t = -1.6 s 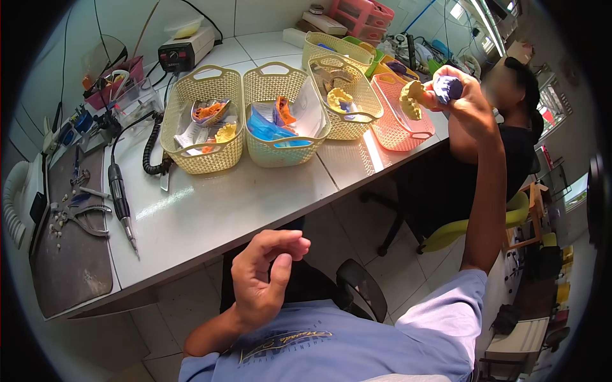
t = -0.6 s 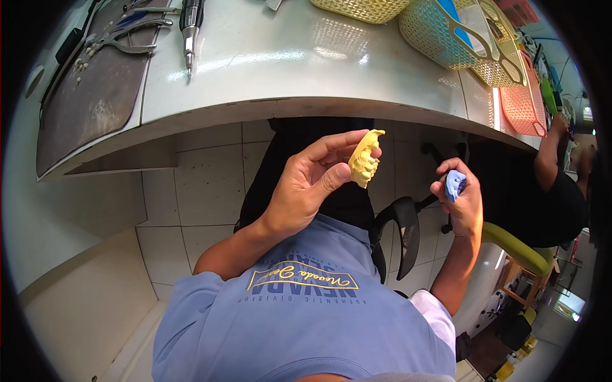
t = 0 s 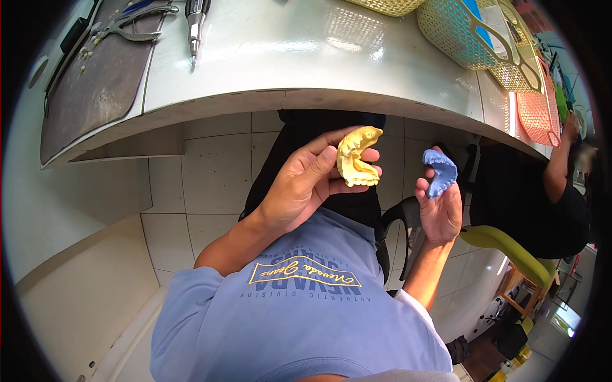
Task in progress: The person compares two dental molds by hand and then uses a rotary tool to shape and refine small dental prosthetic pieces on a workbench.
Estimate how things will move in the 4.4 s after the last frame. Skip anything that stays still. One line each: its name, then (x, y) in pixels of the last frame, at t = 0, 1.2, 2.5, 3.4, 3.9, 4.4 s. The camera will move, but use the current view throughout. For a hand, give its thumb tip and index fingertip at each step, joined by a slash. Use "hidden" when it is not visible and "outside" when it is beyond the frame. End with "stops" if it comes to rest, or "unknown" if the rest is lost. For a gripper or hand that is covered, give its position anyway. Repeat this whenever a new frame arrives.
yellow dental mold: (354, 156) (358, 163) (365, 153) (368, 160) (364, 129) (368, 132)
blue dental mold: (442, 172) (383, 165) (386, 173) (383, 178) (388, 138) (392, 142)
left hand: (333, 143)/(359, 127) (350, 163)/(362, 132) (353, 183)/(355, 132) (369, 193)/(363, 139) (355, 155)/(354, 107) (355, 155)/(359, 115)
right hand: (450, 186)/(433, 150) (361, 209)/(391, 137) (368, 188)/(384, 177) (372, 204)/(415, 136) (384, 158)/(407, 112) (377, 169)/(413, 113)

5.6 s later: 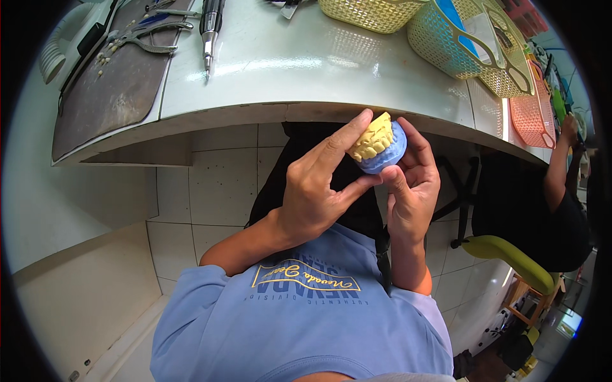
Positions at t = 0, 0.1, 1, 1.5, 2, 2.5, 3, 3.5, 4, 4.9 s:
yellow dental mold: (373, 138) (376, 137) (384, 136) (375, 140) (378, 145) (386, 154) (376, 155) (381, 148) (376, 147) (397, 137)
blue dental mold: (386, 153) (388, 153) (394, 156) (398, 158) (400, 163) (407, 174) (399, 175) (405, 169) (400, 165) (424, 155)
left hand: (379, 180)/(369, 113) (380, 177)/(373, 111) (378, 173)/(377, 114) (363, 169)/(370, 125) (364, 171)/(376, 132) (378, 192)/(385, 140) (377, 184)/(373, 142) (378, 188)/(376, 135) (368, 181)/(372, 138) (394, 178)/(406, 128)
right hand: (386, 168)/(402, 121) (394, 168)/(400, 122) (379, 178)/(417, 128) (374, 182)/(423, 129) (375, 189)/(429, 134) (372, 202)/(432, 150) (366, 199)/(428, 157) (373, 196)/(434, 148) (374, 193)/(428, 140) (421, 185)/(454, 132)

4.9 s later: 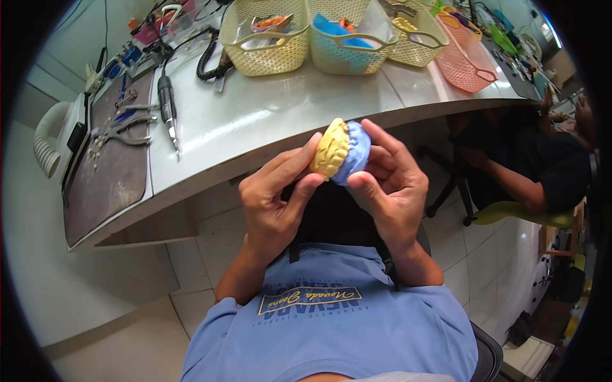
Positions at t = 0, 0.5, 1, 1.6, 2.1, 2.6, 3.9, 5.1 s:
yellow dental mold: (331, 149) (417, 128) (472, 30) (451, 47) (456, 43) (456, 43) hidden hidden
blue dental mold: (355, 153) (432, 107) (476, 23) (450, 36) (453, 33) (453, 33) hidden hidden
left hand: (328, 182)/(321, 140) (382, 169)/(371, 118) (172, 133)/(161, 111) (179, 132)/(174, 114) (102, 182)/(92, 166) (60, 228)/(58, 231) (68, 210)/(69, 220) (69, 210)/(68, 218)
right hand: (349, 178)/(366, 121) (418, 133)/(443, 86) (475, 37)/(479, 19) (462, 44)/(457, 32) (487, 24)/(487, 12) (414, 120)/(427, 118) (403, 113)/(415, 106) (257, 203)/(262, 199)

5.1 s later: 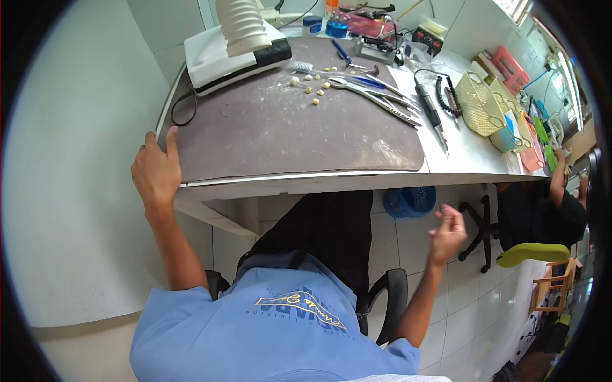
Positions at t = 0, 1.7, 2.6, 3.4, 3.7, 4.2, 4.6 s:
black and silver rotary handpiece: (429, 109) (363, 87) (387, 94) (386, 96) (388, 98) (372, 105) (373, 103)
left hand: (173, 130)/(150, 142) (297, 97)/(299, 97) (312, 70)/(319, 70) stops
right hand: (447, 208)/(443, 207) (329, 53)/(321, 51) (337, 76)/(343, 64) (338, 79)/(348, 66) (338, 81)/(349, 66) (328, 89)/(337, 71) (329, 86)/(339, 69)

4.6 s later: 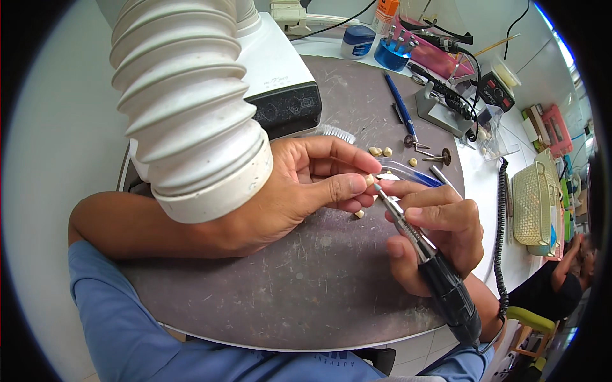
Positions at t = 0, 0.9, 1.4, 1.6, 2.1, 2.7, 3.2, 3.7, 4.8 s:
black and silver rotary handpiece: (441, 279) (447, 265) stops
right hand: (387, 243)/(416, 209) (391, 220)/(415, 198) (386, 223)/(410, 197) (389, 222)/(409, 196) (387, 221)/(409, 194) (382, 223)/(405, 197) (384, 222)/(405, 196) stops

